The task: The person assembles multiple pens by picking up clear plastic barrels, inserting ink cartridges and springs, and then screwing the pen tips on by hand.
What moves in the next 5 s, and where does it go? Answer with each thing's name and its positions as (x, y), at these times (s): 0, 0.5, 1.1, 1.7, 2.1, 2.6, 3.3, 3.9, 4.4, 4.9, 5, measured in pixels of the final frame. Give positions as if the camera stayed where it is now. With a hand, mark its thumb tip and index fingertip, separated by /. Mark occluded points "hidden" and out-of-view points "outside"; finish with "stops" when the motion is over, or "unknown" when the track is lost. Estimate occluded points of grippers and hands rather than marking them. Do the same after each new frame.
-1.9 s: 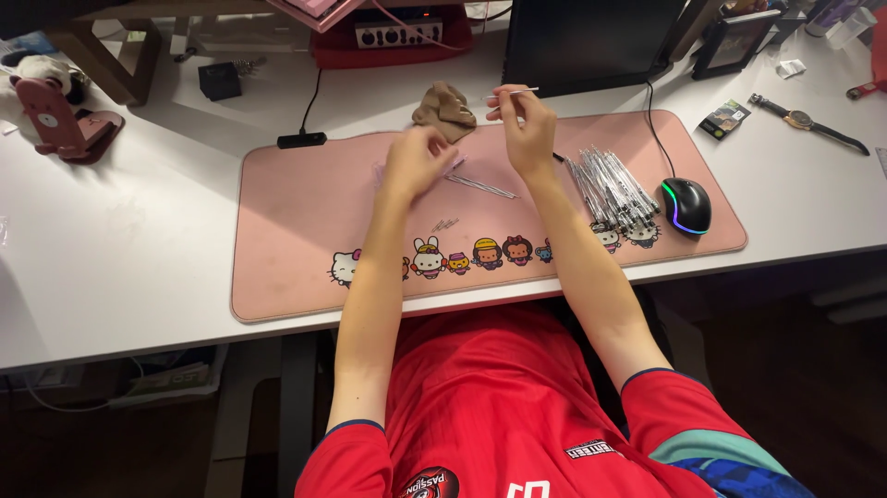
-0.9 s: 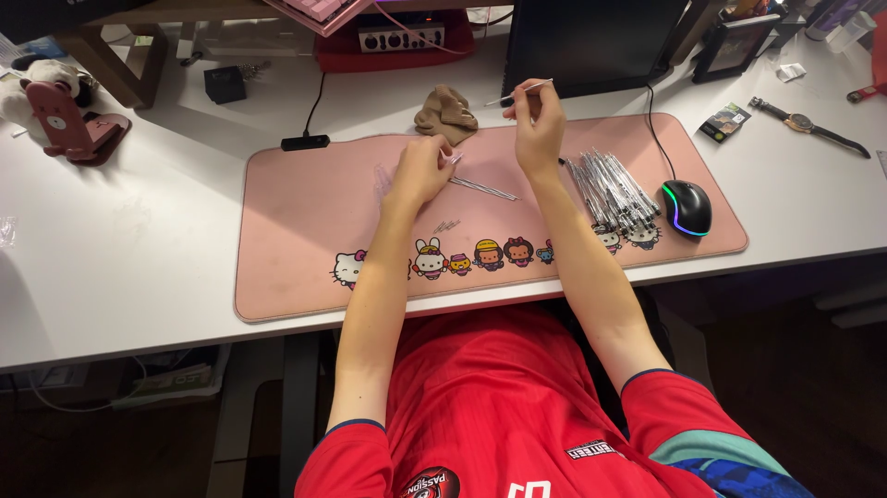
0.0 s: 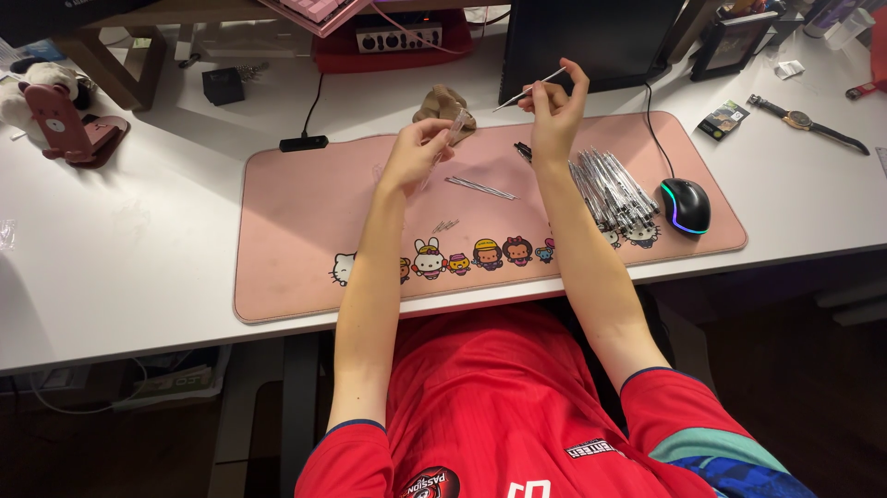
thin ink cartridge: (529, 91) (516, 92) (509, 95) (505, 96) (482, 112) (458, 135) (448, 135) stops
left hand: (447, 132)/(456, 126) (455, 135)/(469, 135) (457, 136)/(471, 136) (457, 137)/(470, 137) (459, 135)/(468, 136) (456, 133)/(463, 126) (455, 127)/(461, 120) stops
right hand: (539, 83)/(558, 64) (526, 85)/(546, 60) (519, 87)/(538, 62) (511, 90)/(528, 66) (491, 100)/(503, 81) (477, 112)/(474, 101) (467, 121)/(461, 102) (462, 125)/(457, 98) stops

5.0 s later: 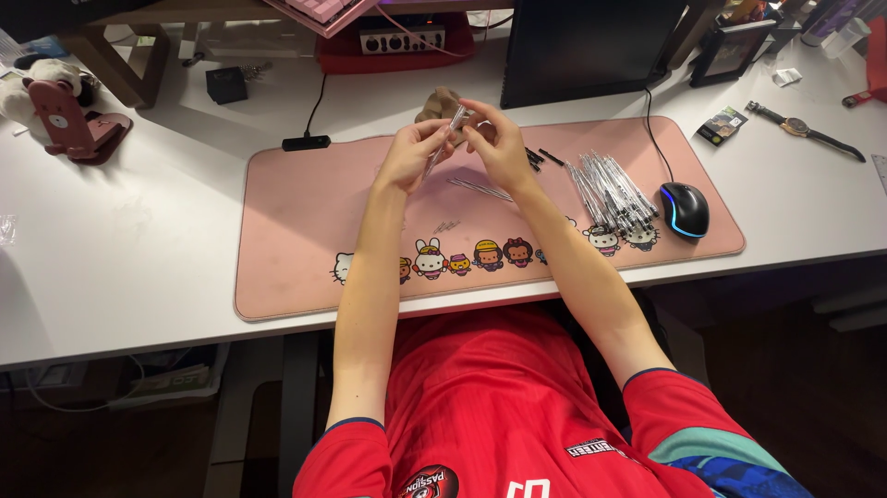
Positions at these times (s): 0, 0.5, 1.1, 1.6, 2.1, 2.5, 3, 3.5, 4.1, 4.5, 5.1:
clear plastic pen barrel: (443, 144) (442, 145) (430, 137) (423, 165) (420, 173) (420, 179) (420, 177) (421, 178) (420, 188) stops
short black pen part: (552, 158) (552, 158) (552, 158) hidden hidden hidden hidden hidden (490, 125) (442, 103) (408, 93)
left hand: (453, 128)/(457, 120) (453, 127)/(457, 120) (435, 128)/(433, 127) (424, 154)/(420, 146) (422, 158)/(419, 152) (421, 161)/(417, 153) (421, 160)/(416, 153) (423, 162)/(417, 153) (444, 120)/(444, 126) (433, 114)/(435, 117) (406, 106)/(414, 110)
right hand: (465, 129)/(460, 98) (465, 130)/(461, 99) (493, 110)/(490, 91) (526, 132)/(528, 131) (530, 144)/(534, 146) (548, 149)/(545, 148) (553, 157)/(548, 157) (550, 150)/(553, 155) (496, 110)/(497, 100) (448, 97)/(450, 90) (456, 102)/(455, 100)

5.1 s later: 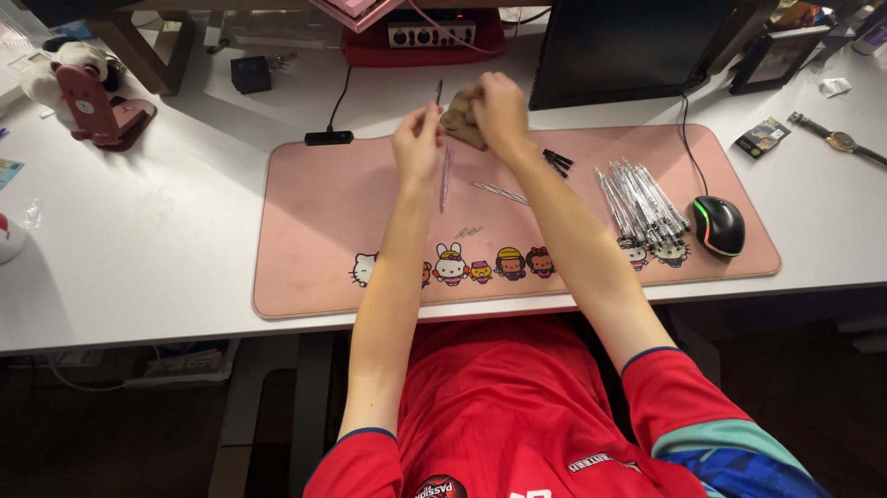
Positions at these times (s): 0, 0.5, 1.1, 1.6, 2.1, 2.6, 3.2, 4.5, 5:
short black pen part: (439, 93) hidden hidden hidden hidden hidden hidden (450, 113) hidden
brown cloth pouch: (464, 118) (474, 115) (474, 118) (479, 118) stops
left hand: (433, 104)/(441, 108) (469, 122)/(468, 119) (481, 123)/(479, 118) (464, 107)/(462, 104) (470, 107)/(465, 103) (474, 112)/(471, 112) (473, 111)/(469, 112) (474, 106)/(465, 106) (482, 112)/(479, 117)

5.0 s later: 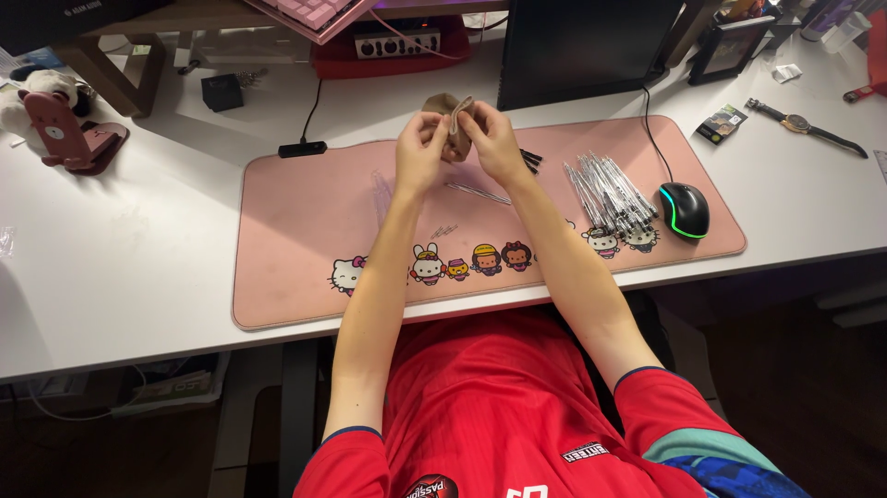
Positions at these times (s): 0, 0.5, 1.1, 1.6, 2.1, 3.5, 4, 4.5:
left hand: (450, 117)/(449, 122) (451, 121)/(454, 132) (450, 122)/(456, 135) (444, 118)/(453, 146) (453, 125)/(452, 131) (434, 114)/(432, 112) stops
right hand: (459, 113)/(454, 116) (460, 108)/(455, 113) (461, 106)/(459, 110) (465, 103)/(463, 108) (465, 103)/(464, 107) (444, 119)/(446, 113) (458, 112)/(457, 107) (445, 124)/(448, 120)

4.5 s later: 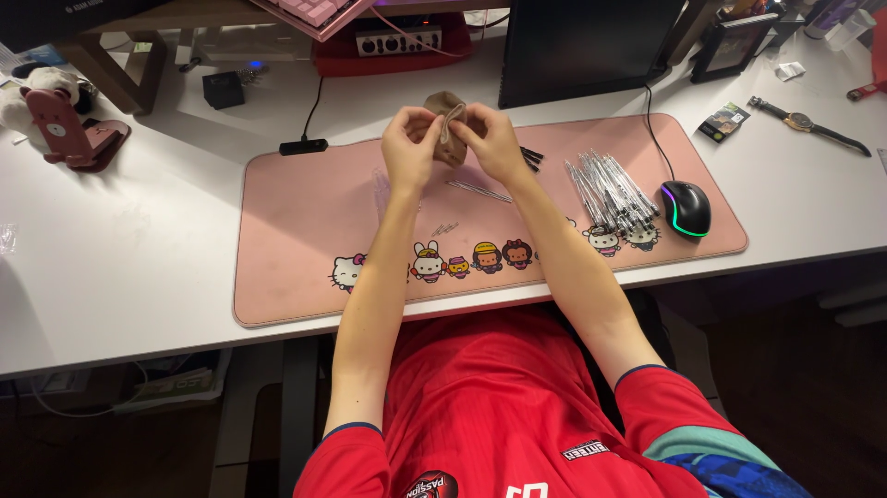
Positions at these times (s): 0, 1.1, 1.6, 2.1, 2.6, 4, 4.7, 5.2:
clear plastic pen barrel: hidden hidden hidden (418, 180) (418, 180) hidden (435, 150) (454, 155)
short black pen part: hidden hidden (439, 116) (421, 106) (418, 100) (473, 98) (482, 108) (492, 108)
brown cloth pouch: (449, 127) (450, 126) (451, 125) (451, 121) (437, 106) stops
left hand: (442, 117)/(433, 113) (446, 116)/(446, 120) (438, 110)/(437, 114) (408, 102)/(414, 112) (399, 101)/(406, 107) (426, 162)/(422, 152) (438, 125)/(436, 118) (461, 133)/(462, 123)
right hand: (446, 122)/(449, 118) (456, 111)/(453, 116) (458, 111)/(457, 111) (471, 97)/(472, 103) (460, 83)/(447, 56) (476, 113)/(477, 100) (494, 100)/(497, 101) (505, 95)/(501, 90)

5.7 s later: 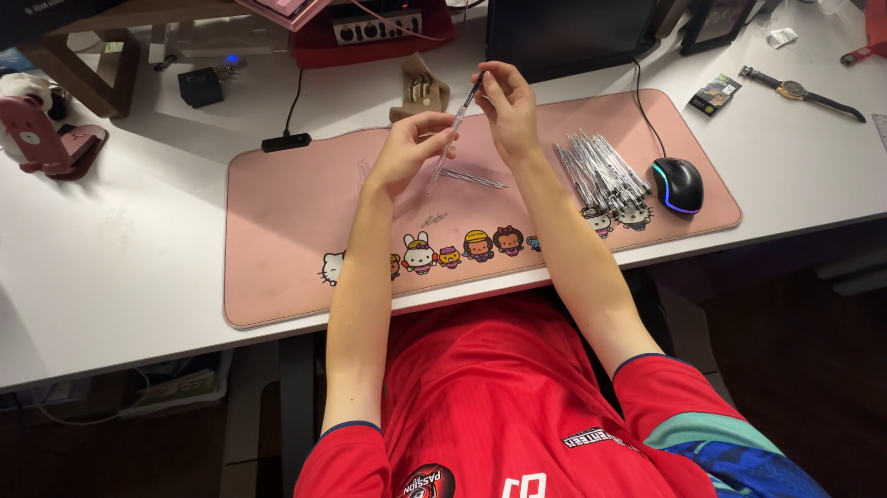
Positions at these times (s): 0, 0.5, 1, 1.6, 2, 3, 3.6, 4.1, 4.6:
clear plastic pen barrel: (448, 147) (449, 145) (449, 142) (438, 141) (433, 141) (439, 131) stops
short black pen part: (477, 86) (478, 87) (478, 81) (460, 96) (451, 101) (451, 90) stops
left hand: (452, 134)/(457, 122) (454, 136)/(459, 124) (453, 136)/(458, 122) (445, 121)/(452, 114) (440, 117)/(448, 111) (448, 119)/(458, 125) stops
right hand: (485, 75)/(481, 69) (487, 74)/(483, 68) (485, 75)/(482, 70) (467, 86)/(463, 81) (457, 93)/(451, 87) (444, 103)/(450, 82) (445, 103)/(457, 72) (445, 103)/(455, 86) (444, 105)/(454, 73)

